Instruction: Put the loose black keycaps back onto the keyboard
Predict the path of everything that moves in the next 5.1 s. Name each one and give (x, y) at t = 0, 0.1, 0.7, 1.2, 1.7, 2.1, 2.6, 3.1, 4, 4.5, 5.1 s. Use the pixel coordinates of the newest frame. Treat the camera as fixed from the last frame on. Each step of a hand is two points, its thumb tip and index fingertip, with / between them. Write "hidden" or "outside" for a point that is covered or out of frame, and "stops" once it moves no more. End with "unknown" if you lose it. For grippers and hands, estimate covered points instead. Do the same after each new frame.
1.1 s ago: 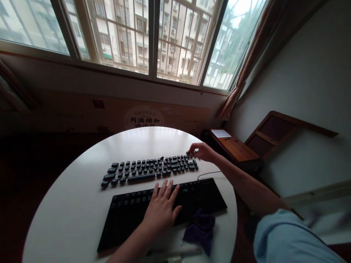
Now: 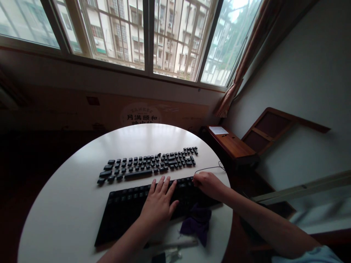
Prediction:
black keycap: (188, 149) (188, 149) (188, 149) (185, 149) (193, 169) (198, 179) stops
black keycap: hidden hidden hidden hidden (188, 149) (188, 149) (188, 149) (188, 149) (189, 142) (203, 178) (200, 178)
right hand: (199, 182)/(197, 185) (199, 182)/(197, 186) (193, 155)/(191, 154) (186, 150)/(184, 148) (194, 168)/(191, 166) (199, 183)/(196, 181) (198, 183)/(198, 185) (198, 152)/(195, 151) (190, 145)/(188, 145) (204, 181)/(201, 180) (203, 182)/(204, 185)

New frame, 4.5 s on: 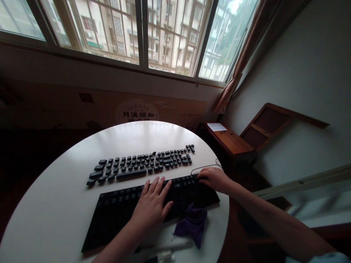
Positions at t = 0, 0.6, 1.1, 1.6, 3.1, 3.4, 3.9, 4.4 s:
black keycap: (187, 146) (187, 146) (187, 146) (185, 146) (201, 175) (200, 177) stops
right hand: (200, 181)/(197, 180) (199, 182)/(200, 185) (188, 145)/(187, 143) (187, 146)/(185, 145) (204, 180)/(202, 180) (203, 182)/(203, 184) (194, 144)/(193, 144) (189, 146)/(189, 145)

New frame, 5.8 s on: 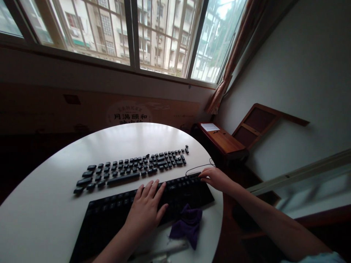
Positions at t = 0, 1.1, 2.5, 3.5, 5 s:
black keycap: (187, 147) (187, 147) (203, 176) (202, 176) (199, 180)
left hand: (165, 204)/(165, 184) (165, 204)/(165, 185) (164, 203)/(164, 184) (164, 203)/(165, 184) (90, 169)/(91, 165)
right hand: (201, 180)/(198, 179) (190, 146)/(188, 142) (205, 180)/(201, 177) (206, 180)/(203, 180) (209, 202)/(208, 185)

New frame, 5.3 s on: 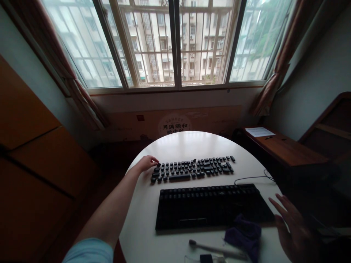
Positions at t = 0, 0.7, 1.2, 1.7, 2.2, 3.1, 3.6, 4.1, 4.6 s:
black keycap: (158, 163) (156, 161) (160, 200) (163, 202) stops
black keycap: hidden (164, 165) (164, 165) (164, 165) (164, 165) (161, 167) (167, 204) stops
right hand: (275, 218)/(270, 201) (275, 221)/(269, 207) (270, 221)/(266, 211) (255, 210)/(247, 201) (169, 165)/(166, 164) (162, 170)/(161, 168) (168, 207)/(166, 206) (168, 206)/(168, 210) (168, 207)/(168, 210)

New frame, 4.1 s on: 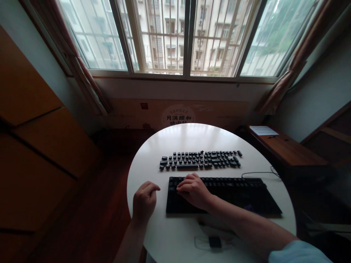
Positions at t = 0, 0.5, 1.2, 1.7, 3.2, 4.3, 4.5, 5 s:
black keycap: (175, 153) (175, 153) (175, 153) (175, 153) (174, 151) (173, 149) (168, 147) (182, 180)
left hand: (152, 189)/(159, 193) (151, 189)/(159, 191) (150, 188)/(157, 189) (150, 188)/(157, 189) (175, 152)/(174, 149) (175, 149)/(174, 146) (172, 146)/(171, 143) (180, 179)/(183, 176)
right hand: (178, 191)/(178, 194) (178, 192)/(177, 194) (179, 191)/(178, 193) (178, 192)/(178, 195) (186, 169)/(184, 171) (179, 153)/(176, 152) (179, 153)/(176, 152) (187, 153)/(186, 152)

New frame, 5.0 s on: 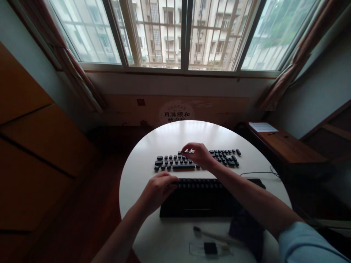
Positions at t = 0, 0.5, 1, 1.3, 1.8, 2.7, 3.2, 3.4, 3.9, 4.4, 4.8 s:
black keycap: (177, 183) (179, 187) (178, 189) (178, 190) (177, 190) (178, 192) (174, 191) (174, 191) (174, 191) hidden hidden
black keycap: (180, 153) (204, 185) (208, 190) (204, 190) (202, 190) (196, 194) (185, 190) (183, 191) (181, 191) hidden hidden
left hand: (174, 182)/(178, 178) (177, 192)/(181, 191) (175, 191)/(178, 192) (176, 191)/(179, 192) (177, 191)/(180, 188) (177, 194)/(178, 194) (169, 188)/(175, 188) (161, 185)/(170, 186) (160, 185)/(167, 186) (175, 202)/(185, 192) (181, 202)/(184, 192)
right hand: (182, 154)/(181, 153) (205, 189)/(206, 191) (210, 194)/(211, 195) (205, 195)/(206, 196) (204, 193)/(204, 193) (198, 197)/(196, 199) (188, 192)/(184, 193) (187, 192)/(183, 194) (182, 194)/(185, 196) (188, 161)/(185, 161) (181, 151)/(179, 151)

